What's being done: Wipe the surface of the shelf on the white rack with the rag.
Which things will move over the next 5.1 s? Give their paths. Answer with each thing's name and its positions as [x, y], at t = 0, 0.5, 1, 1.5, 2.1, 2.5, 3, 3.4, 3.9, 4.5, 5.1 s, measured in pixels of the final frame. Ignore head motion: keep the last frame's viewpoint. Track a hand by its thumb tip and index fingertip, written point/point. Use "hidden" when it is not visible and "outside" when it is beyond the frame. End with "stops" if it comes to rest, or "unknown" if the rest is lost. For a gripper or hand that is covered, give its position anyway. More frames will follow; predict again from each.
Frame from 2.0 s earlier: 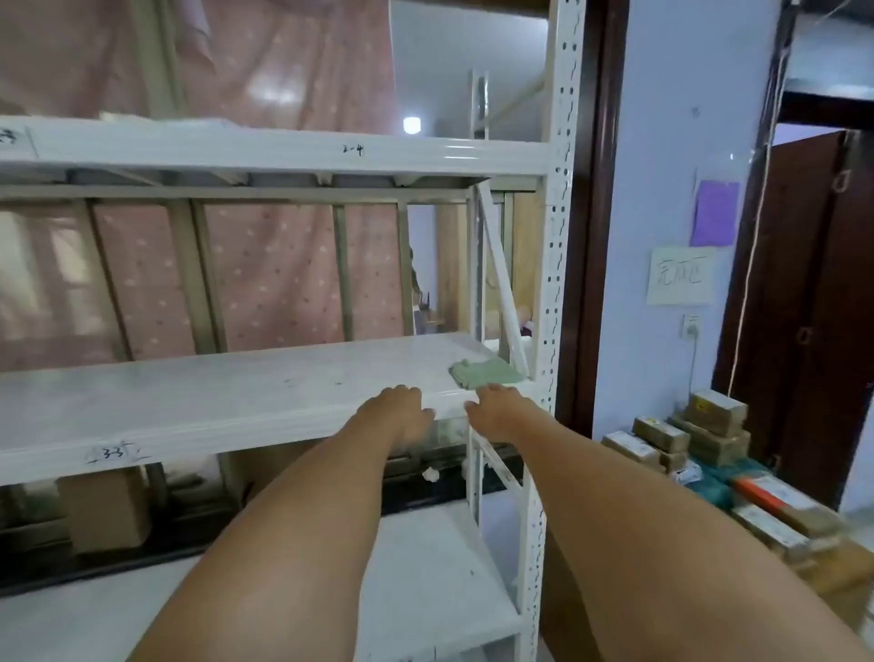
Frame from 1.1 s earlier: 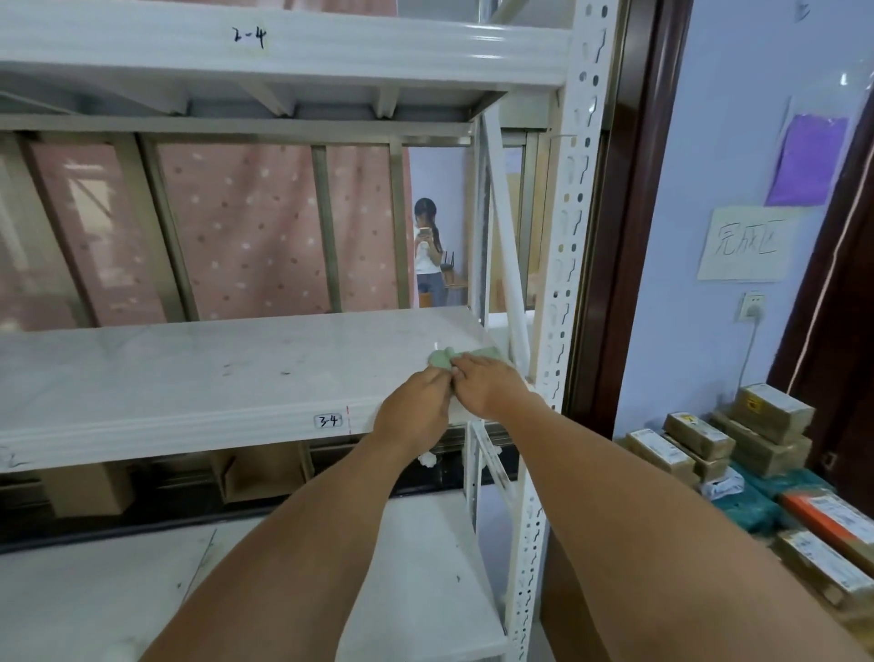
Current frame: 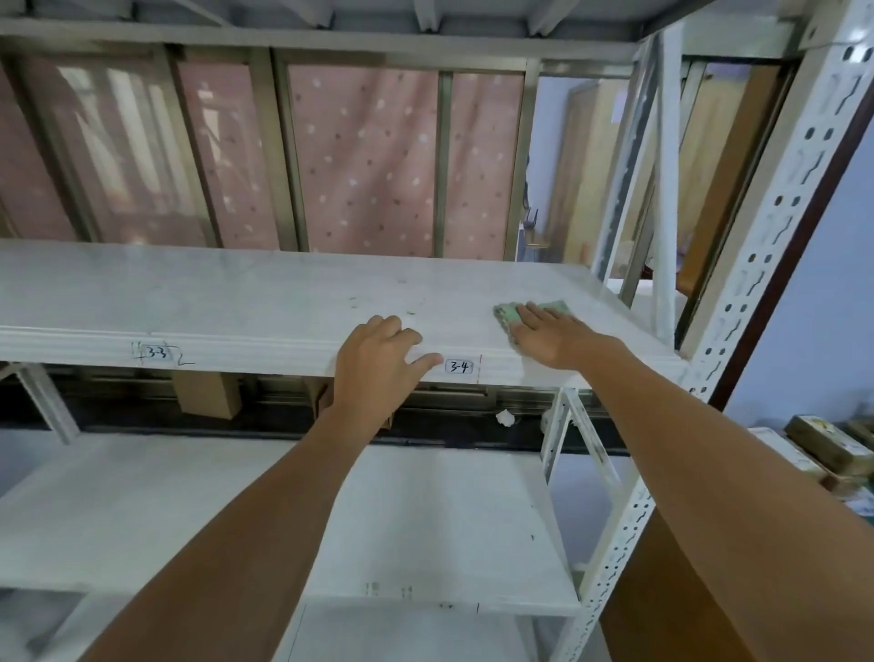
green rag: [527, 317] [477, 324] [559, 300] [446, 312] [579, 304] [511, 320] [607, 332] [553, 329] [562, 311] [471, 279] [544, 286]
left hand: [434, 360]/[412, 347] [441, 347]/[409, 350] stops
right hand: [510, 324]/[516, 304] [479, 332]/[477, 313] [562, 299]/[571, 289] [448, 318]/[440, 300] [584, 311]/[584, 297] [506, 330]/[507, 308] [622, 368]/[622, 333] [545, 338]/[561, 320] [554, 303]/[580, 312] [467, 284]/[473, 272] [555, 287]/[561, 282]

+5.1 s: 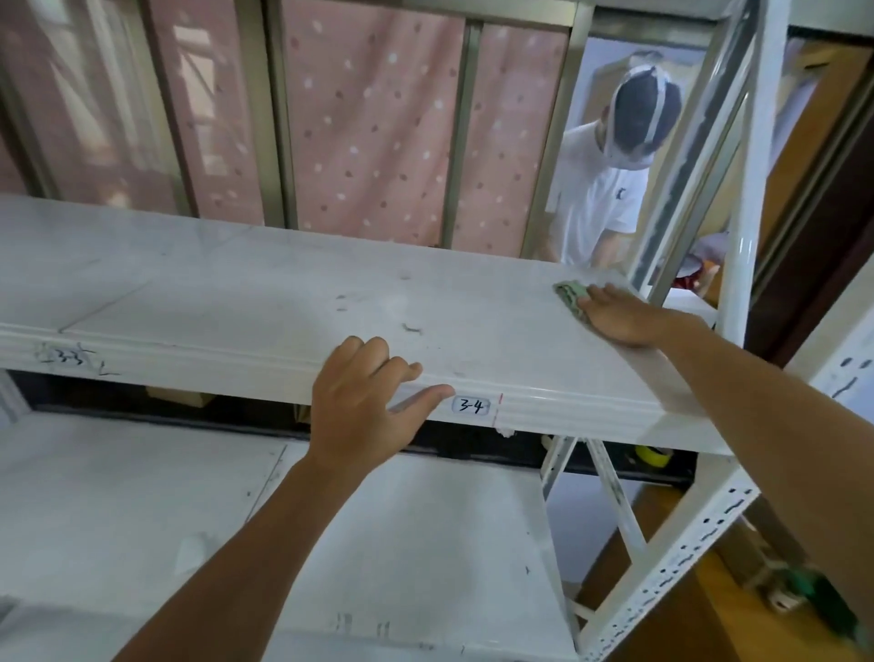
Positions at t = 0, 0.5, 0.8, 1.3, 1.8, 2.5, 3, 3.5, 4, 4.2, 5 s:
green rag: [576, 298] [517, 265] [424, 288] [539, 279] [447, 253] [428, 268] [347, 251] [337, 277] [318, 252] [218, 254] [168, 325]
left hand: [447, 372]/[405, 371] [447, 371]/[404, 373] [445, 372]/[404, 373] [447, 370]/[403, 372] [446, 372]/[402, 374] [444, 367]/[407, 369] [447, 377]/[409, 374] [434, 374]/[409, 367] [111, 339]/[87, 326] [60, 338]/[46, 331] [73, 336]/[56, 343]
right hand: [592, 301]/[596, 294] [508, 267]/[510, 255] [436, 295]/[427, 274] [544, 282]/[540, 280] [441, 256]/[453, 244] [433, 267]/[431, 255] [341, 249]/[338, 240] [351, 279]/[345, 266] [312, 257]/[329, 240] [212, 264]/[228, 246] [184, 327]/[180, 306]

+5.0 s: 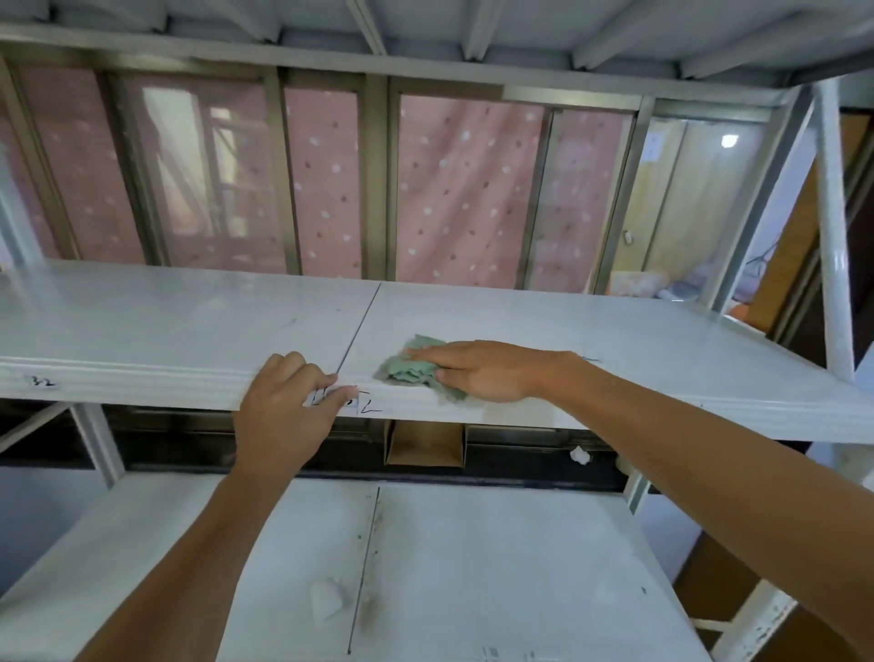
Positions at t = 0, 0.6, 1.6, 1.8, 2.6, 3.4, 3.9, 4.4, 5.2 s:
green rag: [417, 367] [380, 345] [402, 334] [411, 331] [410, 340] [484, 324] [712, 317] [700, 368] [577, 363]
left hand: [351, 381]/[326, 389] [320, 405]/[317, 401] [402, 382]/[403, 392] [399, 382]/[404, 395] [350, 368]/[365, 362] [422, 372]/[432, 374] [512, 351]/[522, 338] [505, 354]/[506, 339] [444, 387]/[438, 384]
right hand: [439, 368]/[416, 352] [332, 382]/[327, 366] [374, 340]/[372, 337] [365, 337]/[369, 334] [372, 364]/[373, 366] [487, 305]/[475, 321] [701, 298]/[690, 305] [699, 343]/[701, 348] [571, 339]/[562, 327]

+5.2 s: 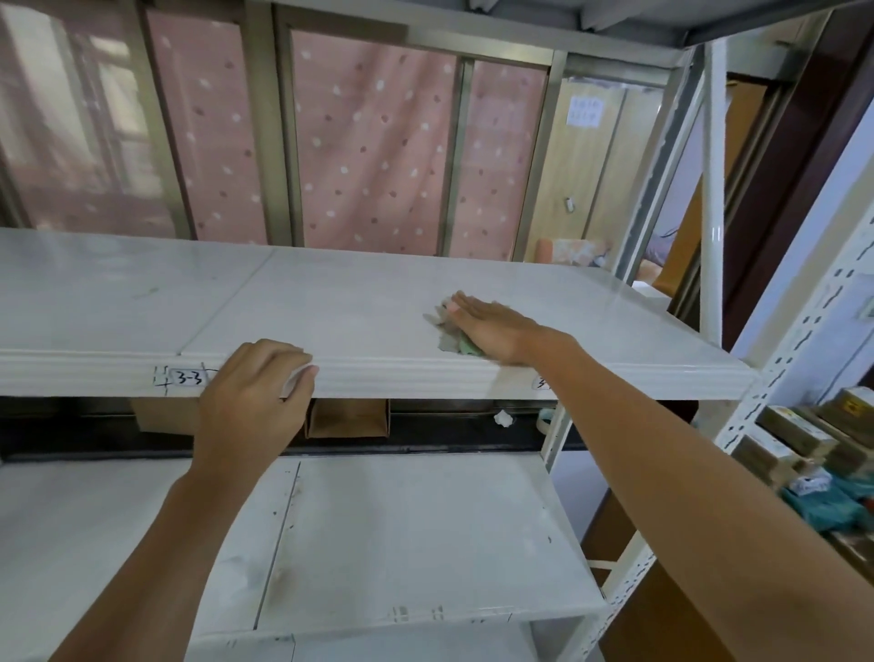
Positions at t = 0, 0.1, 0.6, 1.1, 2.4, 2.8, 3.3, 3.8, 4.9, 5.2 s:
green rag: [462, 332] [459, 331] [278, 352] [132, 452] [237, 300] [220, 324] [178, 315] [27, 327] [59, 311] [207, 304]
left hand: [303, 361]/[299, 358] [299, 362]/[299, 359] [181, 378]/[183, 373] [99, 369]/[90, 369] [57, 322]/[48, 344] outside outside outside outside outside
right hand: [450, 307]/[451, 295] [450, 307]/[447, 296] [258, 328]/[260, 306] [102, 410]/[82, 396] [222, 231]/[250, 249] [218, 285]/[238, 290] [178, 296]/[211, 302] [42, 315]/[66, 321] [64, 300]/[76, 300] [215, 292]/[230, 288]

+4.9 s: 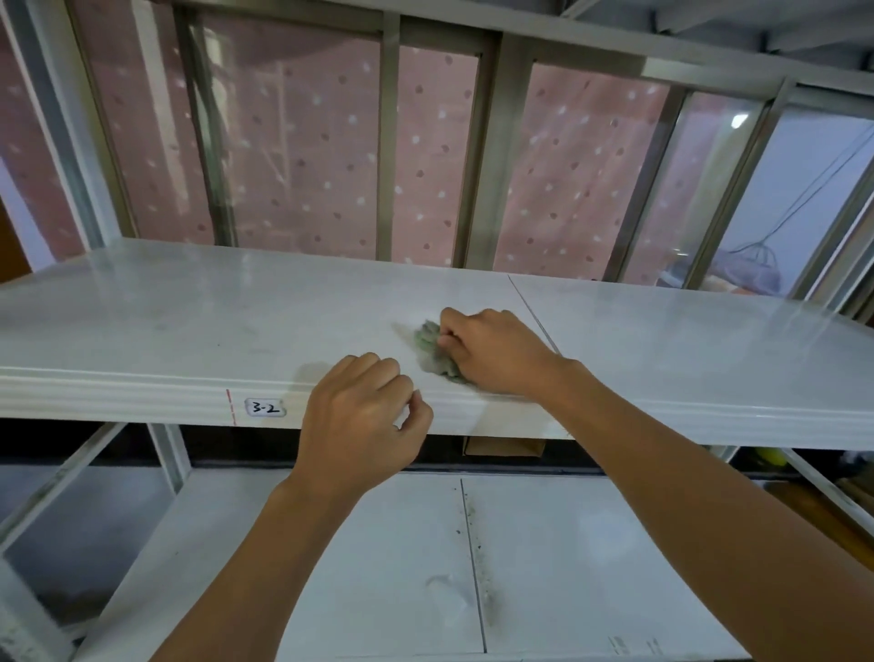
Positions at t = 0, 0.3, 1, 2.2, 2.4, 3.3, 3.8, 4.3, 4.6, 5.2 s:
green rag: [438, 349] [530, 340] [407, 339] [446, 287] [403, 333] [449, 268] [342, 326] [371, 304] [359, 284] outside
left hand: [405, 379]/[390, 409] [402, 378]/[388, 409] [399, 374]/[383, 408] [425, 339]/[403, 375] [443, 354]/[413, 379] [435, 351]/[400, 390] [429, 353]/[400, 392] [236, 378]/[239, 383] [85, 333]/[67, 325] outside
right hand: [446, 339]/[452, 339] [544, 330]/[555, 325] [416, 332]/[419, 324] [448, 279]/[454, 279] [405, 323]/[412, 322] [453, 266]/[453, 260] [348, 317]/[354, 319] [372, 286]/[378, 296] [356, 254]/[357, 260] outside

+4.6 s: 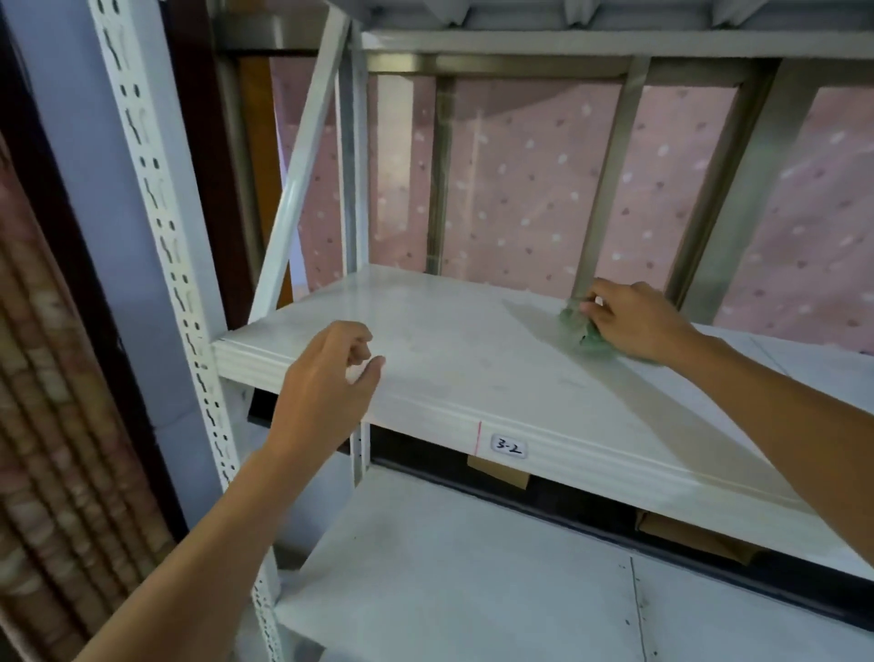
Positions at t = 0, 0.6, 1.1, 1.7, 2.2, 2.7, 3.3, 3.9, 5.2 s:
green rag: [586, 330] [270, 306] [299, 332] [299, 341] [357, 316] [423, 353] [337, 292] [475, 350] [489, 335]
left hand: [380, 350]/[370, 342] [219, 320]/[215, 345] [246, 330]/[252, 350] [242, 340]/[247, 337] [260, 340]/[261, 348] [307, 324]/[288, 352] [291, 318]/[282, 352] [357, 332]/[327, 347] [343, 322]/[316, 339]
right hand: [589, 300]/[586, 306] [269, 264]/[276, 269] [306, 323]/[311, 314] [295, 317]/[312, 325] [357, 304]/[380, 292] [424, 339]/[447, 333] [344, 286]/[356, 275] [471, 328]/[487, 330] [475, 316]/[495, 316]

